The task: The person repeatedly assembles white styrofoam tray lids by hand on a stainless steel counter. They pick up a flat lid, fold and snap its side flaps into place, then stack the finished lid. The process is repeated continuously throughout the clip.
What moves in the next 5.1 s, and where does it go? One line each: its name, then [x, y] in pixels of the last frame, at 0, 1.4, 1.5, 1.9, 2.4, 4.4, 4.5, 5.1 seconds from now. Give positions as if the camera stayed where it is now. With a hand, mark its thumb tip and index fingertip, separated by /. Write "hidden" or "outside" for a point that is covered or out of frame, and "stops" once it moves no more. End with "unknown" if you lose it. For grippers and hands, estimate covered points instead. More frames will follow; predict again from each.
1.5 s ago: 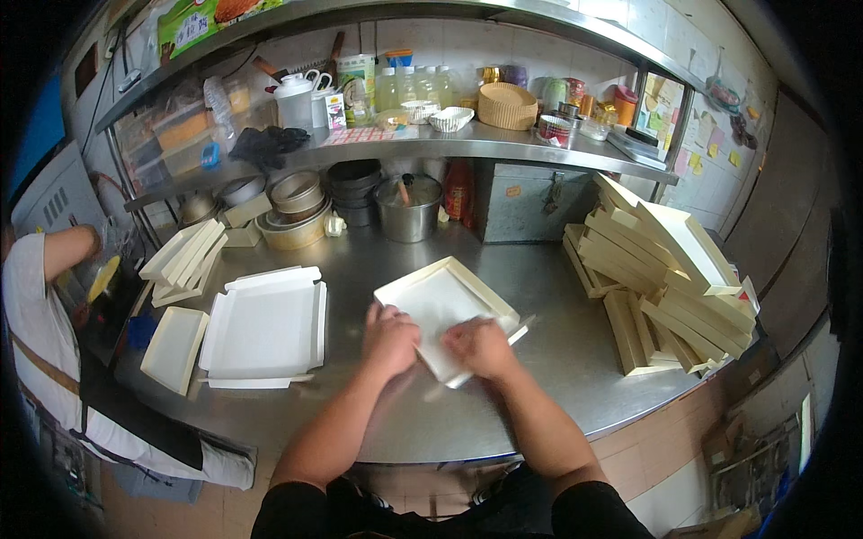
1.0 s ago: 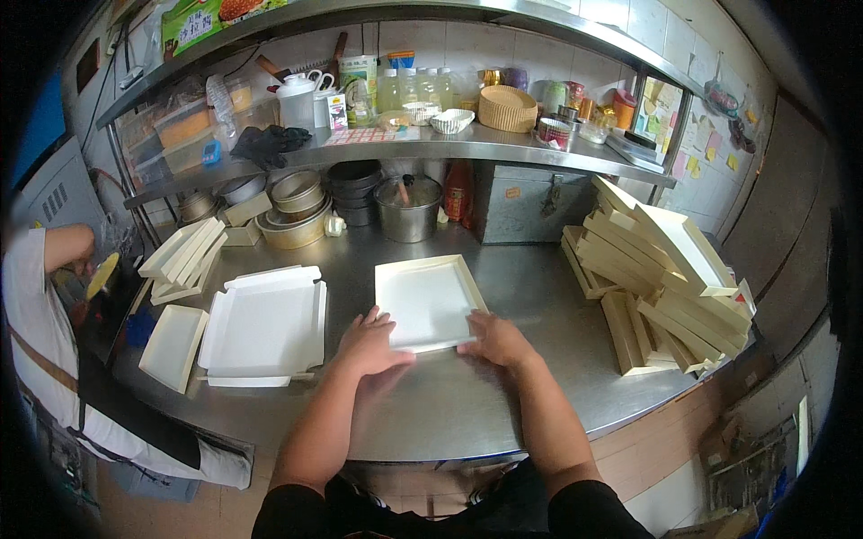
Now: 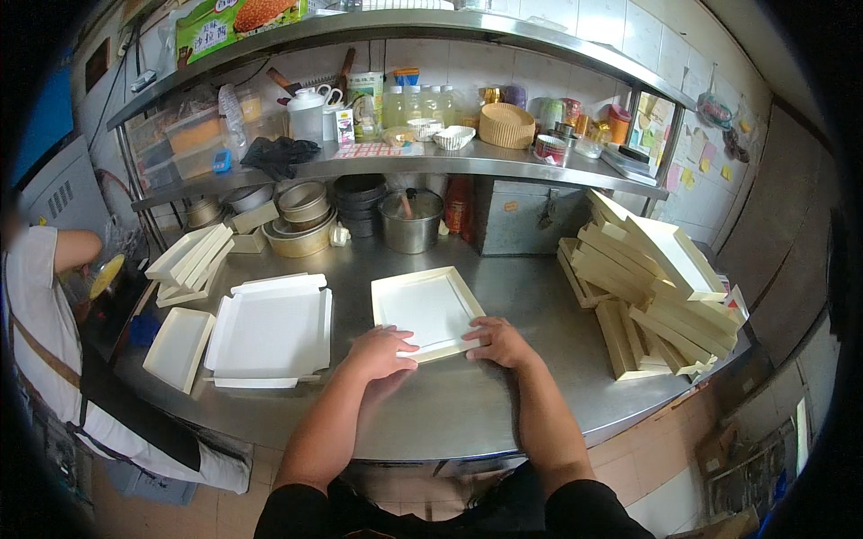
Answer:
left hand: [413, 362]/[413, 350] [427, 364]/[427, 354] [426, 370]/[429, 359] [413, 389]/[413, 373] [416, 387]/[417, 368] [405, 352]/[407, 350] [400, 351]/[403, 348] [424, 363]/[422, 357]
right hand: [466, 348]/[467, 340] [442, 363]/[439, 358] [443, 368]/[441, 363] [441, 386]/[439, 376] [447, 385]/[440, 372] [447, 370]/[446, 351] [447, 370]/[446, 349] [452, 376]/[433, 347]

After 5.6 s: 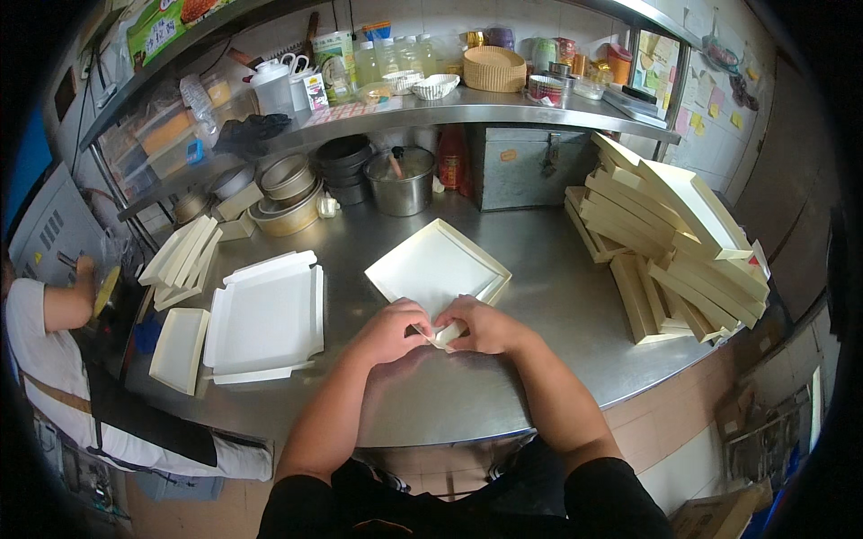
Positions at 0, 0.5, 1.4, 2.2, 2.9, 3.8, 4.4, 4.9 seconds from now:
white and cream foldable tray lid: [437, 274] [449, 275] [443, 282] [454, 290] [444, 291] [437, 290] [452, 287] [439, 297]
left hand: [426, 344]/[423, 334] [426, 337]/[416, 329] [431, 356]/[427, 348] [438, 367]/[431, 353] [417, 357]/[414, 342] [396, 347]/[391, 334] [427, 347]/[423, 334] [417, 361]/[417, 359]
right hand: [453, 350]/[438, 326] [446, 337]/[449, 318] [445, 344]/[440, 341] [448, 337]/[444, 335] [526, 308]/[509, 300] [493, 344]/[491, 330] [494, 326]/[491, 320] [458, 356]/[454, 344]

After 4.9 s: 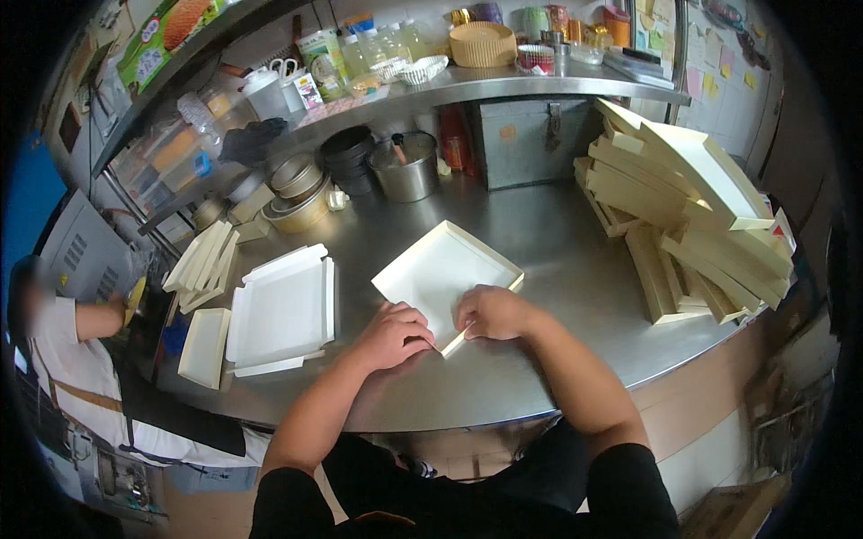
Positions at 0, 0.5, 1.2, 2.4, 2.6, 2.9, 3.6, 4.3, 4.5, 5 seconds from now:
white and cream foldable tray lid: [446, 280] [445, 287] [440, 294] [423, 289] [423, 292] [421, 293] [334, 249] [203, 333] stops
left hand: [426, 346]/[427, 343] [429, 361]/[432, 351] [435, 379]/[433, 372] [446, 374]/[436, 362] [445, 375]/[435, 362] [445, 377]/[437, 363] [313, 327]/[312, 320] [222, 360]/[214, 349] [243, 347]/[233, 329] [286, 342]/[289, 339]
right hand: [468, 339]/[463, 327] [464, 364]/[464, 350] [459, 375]/[455, 370] [451, 371]/[446, 342] [454, 373]/[447, 350] [460, 374]/[450, 364] [504, 258]/[506, 244] [484, 286]/[483, 281] [480, 289]/[481, 284] [397, 483]/[380, 475]

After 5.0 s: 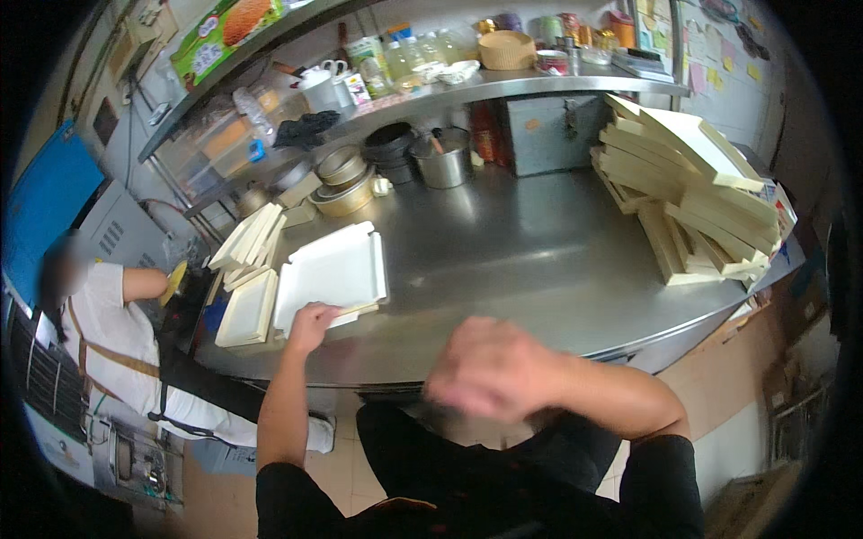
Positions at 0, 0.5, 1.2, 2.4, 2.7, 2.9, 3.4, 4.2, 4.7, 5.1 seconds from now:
white and cream foldable tray lid: [330, 276] [419, 257] [458, 266] [485, 227] [489, 226] [478, 224] [474, 241] [471, 238] stops
left hand: [331, 313]/[333, 311] [415, 280]/[417, 273] [491, 316]/[488, 304] [459, 286]/[458, 275] [456, 281]/[441, 263] [454, 284]/[444, 268] [467, 319]/[464, 298] [462, 305]/[462, 299] [469, 327]/[463, 309] [477, 312]/[472, 298]
right hand: [452, 392]/[437, 383] outside [507, 309]/[509, 297] [478, 284]/[477, 279] [478, 281]/[477, 276] [478, 282]/[476, 278] [487, 308]/[483, 304] [490, 303]/[489, 294] [486, 319]/[487, 307] [487, 323]/[491, 306]

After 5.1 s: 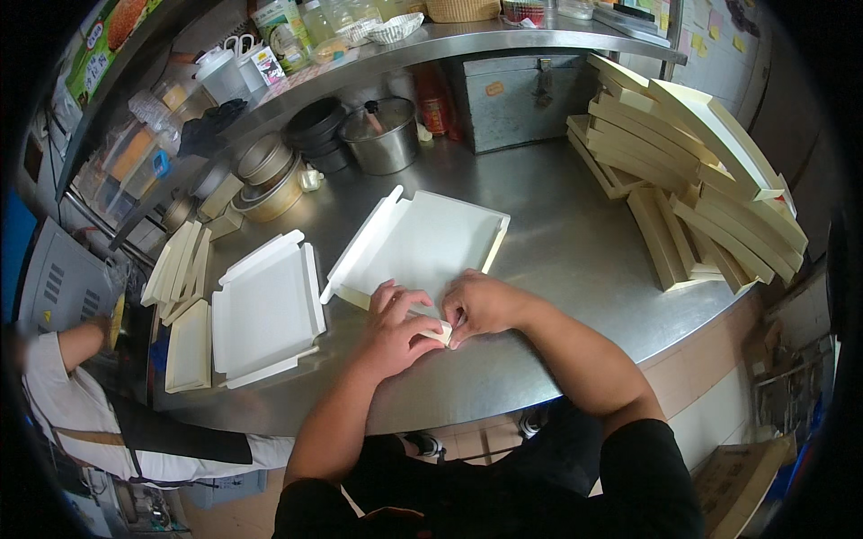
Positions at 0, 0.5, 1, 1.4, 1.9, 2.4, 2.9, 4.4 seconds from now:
white and cream foldable tray lid: [419, 256] [412, 260] [413, 258] [434, 242] [418, 247] [413, 246] [409, 251] [435, 251]
left hand: [440, 340]/[433, 327] [442, 344]/[439, 341] [449, 351]/[436, 341] [410, 319]/[410, 311] [432, 325]/[434, 312] [430, 332]/[427, 320] [425, 315]/[412, 311] [417, 339]/[413, 332]
right hand: [454, 349]/[457, 327] [459, 354]/[455, 325] [459, 346]/[455, 326] [470, 299]/[476, 290] [451, 339]/[451, 321] [465, 343]/[450, 319] [467, 315]/[455, 303] [471, 301]/[469, 293]

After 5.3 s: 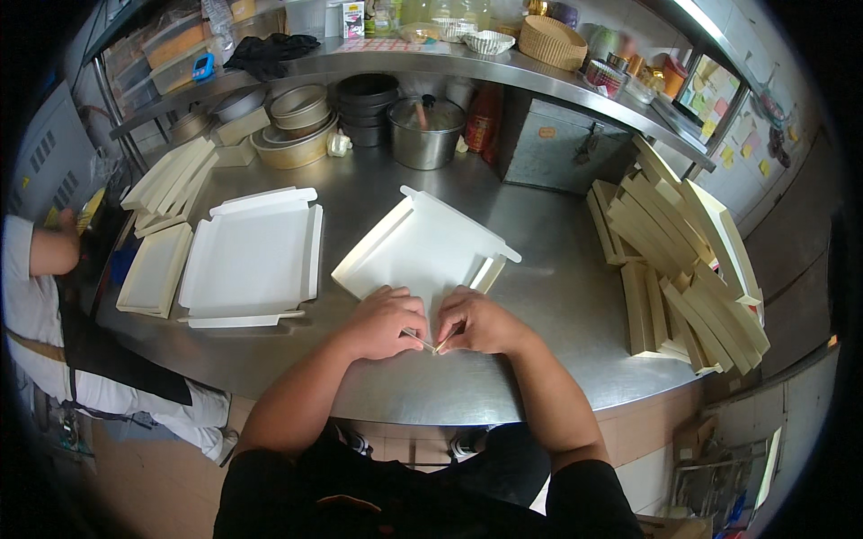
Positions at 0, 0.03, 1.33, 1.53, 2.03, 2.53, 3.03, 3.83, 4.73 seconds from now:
white and cream foldable tray lid: [423, 263] [423, 263] [457, 258] [460, 264] [438, 279] [424, 249] [420, 236] [457, 239] [432, 253]
left hand: [418, 348]/[417, 338] [418, 349]/[417, 340] [407, 323]/[410, 313] [394, 309]/[404, 298] [421, 327]/[421, 301] [390, 302]/[388, 278] [397, 286]/[395, 277] [412, 302]/[423, 290] [415, 327]/[420, 315]
right hand: [446, 354]/[442, 341] [445, 354]/[442, 341] [453, 321]/[458, 309] [454, 326]/[466, 322] [456, 296]/[460, 285] [470, 298]/[478, 273] [471, 278]/[475, 266] [447, 293]/[446, 287] [436, 329]/[432, 320]

